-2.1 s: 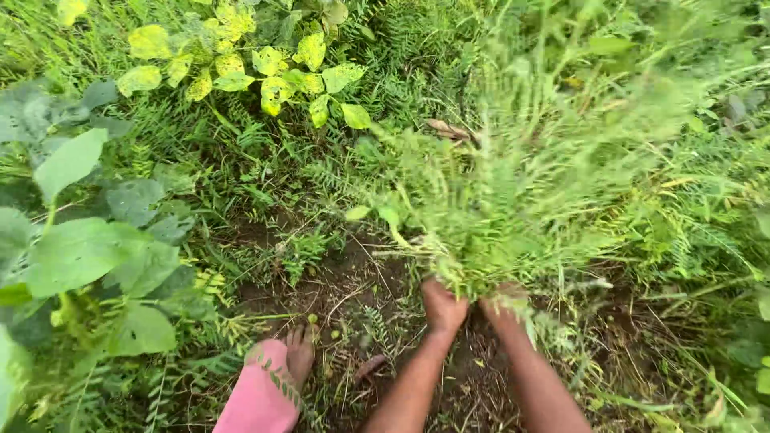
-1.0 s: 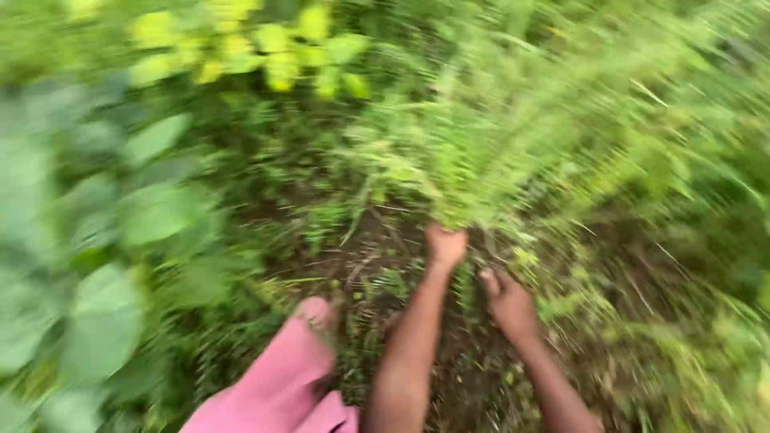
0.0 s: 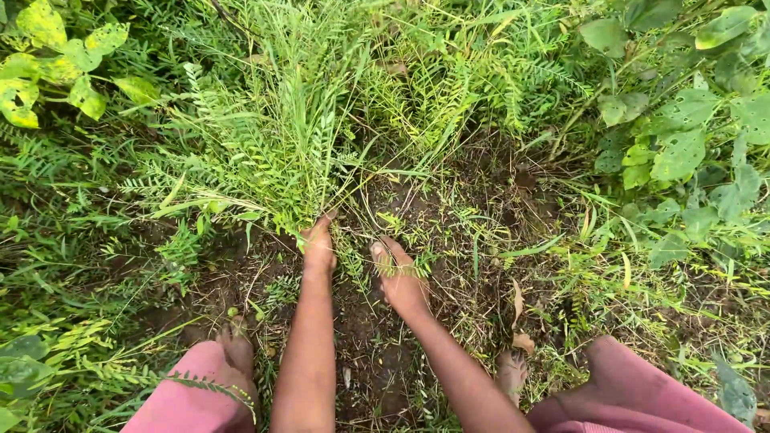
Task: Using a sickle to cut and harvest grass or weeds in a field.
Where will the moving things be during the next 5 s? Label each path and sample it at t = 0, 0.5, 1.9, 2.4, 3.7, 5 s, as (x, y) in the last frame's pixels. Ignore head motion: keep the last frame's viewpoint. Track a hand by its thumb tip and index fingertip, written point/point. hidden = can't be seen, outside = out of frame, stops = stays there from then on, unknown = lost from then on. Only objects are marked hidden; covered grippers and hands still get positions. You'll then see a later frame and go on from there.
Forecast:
sickle with wooden handle: (381, 242) (384, 241) (384, 242) (383, 244) (347, 198) (365, 228)
left hand: (335, 214)/(319, 224) (335, 213)/(318, 223) (330, 214)/(293, 225) (338, 207)/(311, 208) (335, 208)/(323, 203) (333, 213)/(320, 210)
right hand: (376, 256)/(383, 237) (378, 251)/(391, 235) (380, 261)/(391, 240) (380, 259)/(391, 242) (345, 205)/(353, 189) (368, 248)/(373, 227)

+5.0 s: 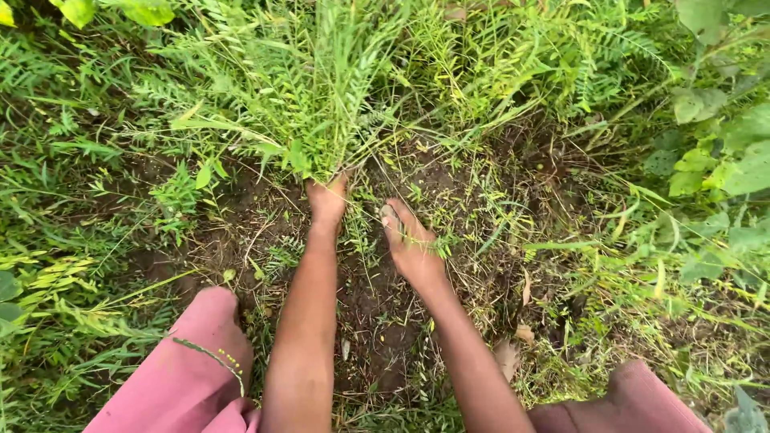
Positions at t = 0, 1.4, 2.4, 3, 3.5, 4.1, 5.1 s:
bunch of green grass and weeds: (310, 94) (289, 80) (285, 97) (329, 96) (249, 105) (308, 83) (268, 91)
sickle with wooden handle: (385, 198) (414, 209) (370, 183) (363, 218) (359, 240) (310, 156) (313, 155)
left hand: (347, 176)/(332, 170) (323, 153)/(299, 143) (334, 172)/(288, 165) (343, 153)/(328, 143) (281, 163)/(268, 152) (293, 130)/(271, 122) (286, 133)/(263, 120)
right hand: (386, 222)/(394, 199) (433, 253)/(435, 228) (381, 223)/(385, 201) (363, 244)/(370, 221) (372, 292)/(374, 271) (306, 171)/(307, 158) (310, 173)/(319, 151)

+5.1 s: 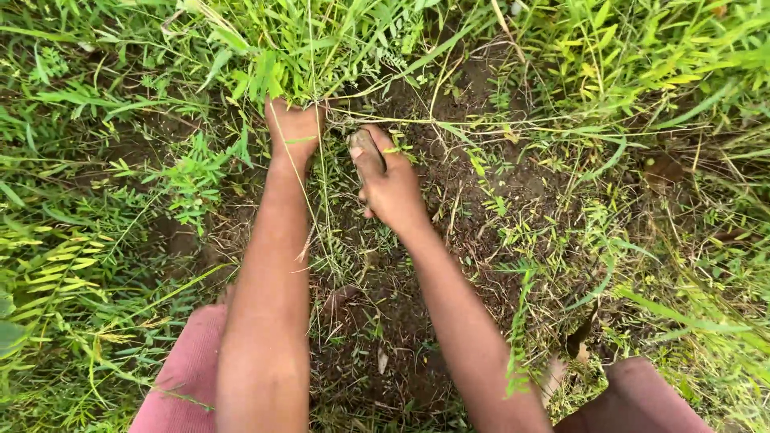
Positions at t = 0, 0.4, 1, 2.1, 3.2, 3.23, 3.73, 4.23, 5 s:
bunch of green grass and weeds: (307, 42) (300, 47) (293, 55) (306, 62) (345, 61) (351, 62) (367, 64) (352, 75) (386, 68)
sickle with wooden handle: (359, 130) (362, 141) (360, 141) (340, 168) (330, 187) (328, 182) (335, 194) (328, 188) (355, 282)
left hand: (326, 96)/(300, 79) (317, 93)/(297, 73) (297, 82)/(284, 79) (307, 105)/(289, 79) (320, 128)/(296, 120) (322, 127)/(298, 118) (300, 120)/(300, 111) (314, 133)/(304, 126) (304, 66)/(298, 63)
right hand: (353, 153)/(365, 124) (362, 181)/(370, 153) (363, 188)/(366, 162) (340, 205)/(344, 172) (319, 200)/(332, 165) (319, 199)/(331, 164) (332, 230)/(340, 194) (322, 214)/(335, 184) (398, 346)/(393, 298)

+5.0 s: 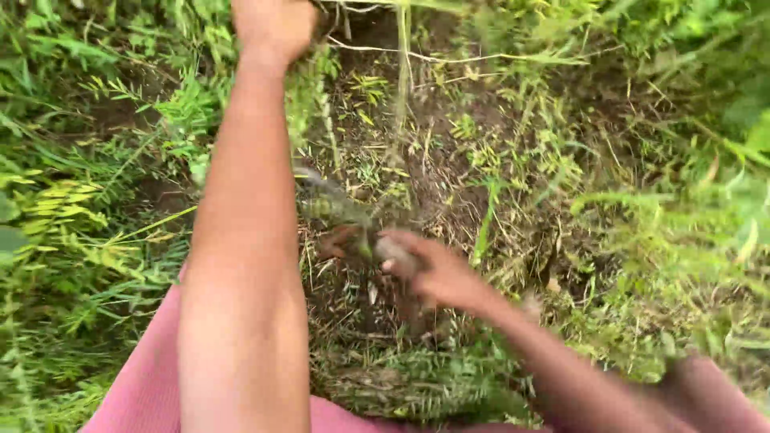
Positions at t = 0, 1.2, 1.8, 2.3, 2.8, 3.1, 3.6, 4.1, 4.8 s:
bunch of green grass and weeds: (373, 10) (560, 48) outside outside (644, 10) outside outside outside outside
sickle with wooden handle: (349, 214) (576, 212) (648, 149) (599, 96) (531, 130) (509, 148) hidden hidden hidden
left hand: (292, 4)/(286, 2) (513, 121)/(495, 133) (459, 42)/(447, 11) (477, 49)/(457, 37) (528, 49)/(530, 18) (520, 51)/(534, 23) (531, 53)/(546, 29) (528, 61)/(552, 16) (541, 50)/(553, 20)
right hand: (390, 267)/(384, 230) (579, 284)/(599, 244) (638, 208)/(651, 188) (610, 134)/(605, 110) (510, 142)/(531, 104) (495, 138)/(506, 111) (500, 137)/(500, 117) (494, 152)/(500, 131) (518, 178)/(517, 152)

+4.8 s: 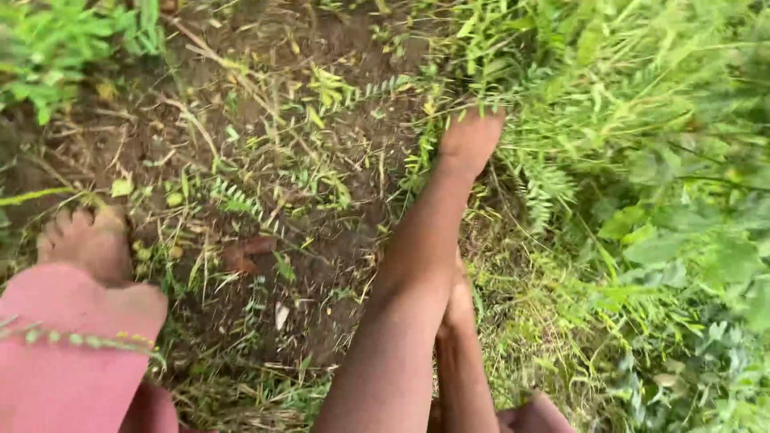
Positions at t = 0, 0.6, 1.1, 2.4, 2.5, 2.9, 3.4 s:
bunch of green grass and weeds: (590, 90) (575, 110) (591, 101) (563, 87) (548, 77) (533, 56) (540, 75)
sickle with wooden handle: hidden hidden (470, 95) (461, 214) (477, 205) (526, 117) (473, 125)
left hand: (481, 134)/(495, 113) (473, 138)/(488, 114) (480, 129)/(499, 105) (456, 85)/(474, 64) (455, 52)/(457, 42) (458, 43)/(469, 17) (465, 57)/(458, 30)
right hand: (450, 248)/(449, 222) (442, 213)/(445, 190) (450, 205)/(446, 185) (479, 274)/(477, 246) (498, 280)/(494, 253) (528, 161)/(525, 145) (464, 161)/(474, 127)

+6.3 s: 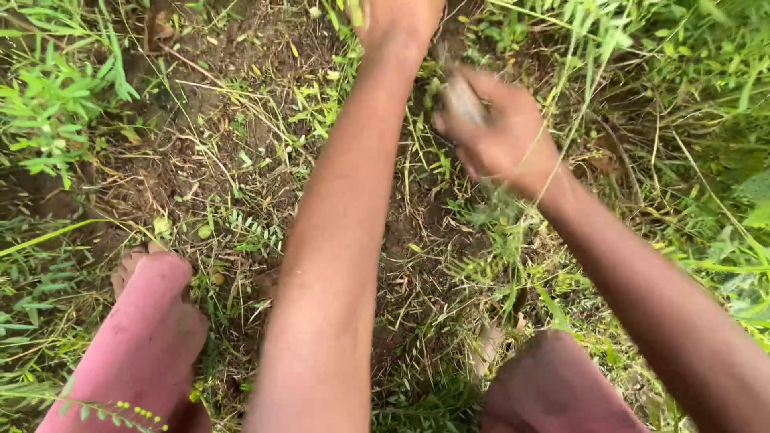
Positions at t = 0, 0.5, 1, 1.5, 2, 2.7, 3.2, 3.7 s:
bunch of green grass and weeds: (565, 24) outside outside outside outside outside outside outside
sickle with wooden handle: (448, 72) (417, 53) (423, 110) (411, 28) (414, 2) (421, 2) (407, 9) (410, 5)
right hand: (440, 117)/(444, 73) (405, 92)/(411, 55) (440, 189)/(446, 136) (396, 74)/(410, 21) (413, 88)/(429, 27) (415, 83)/(429, 23) (404, 95)/(418, 31) (409, 108)/(425, 34)

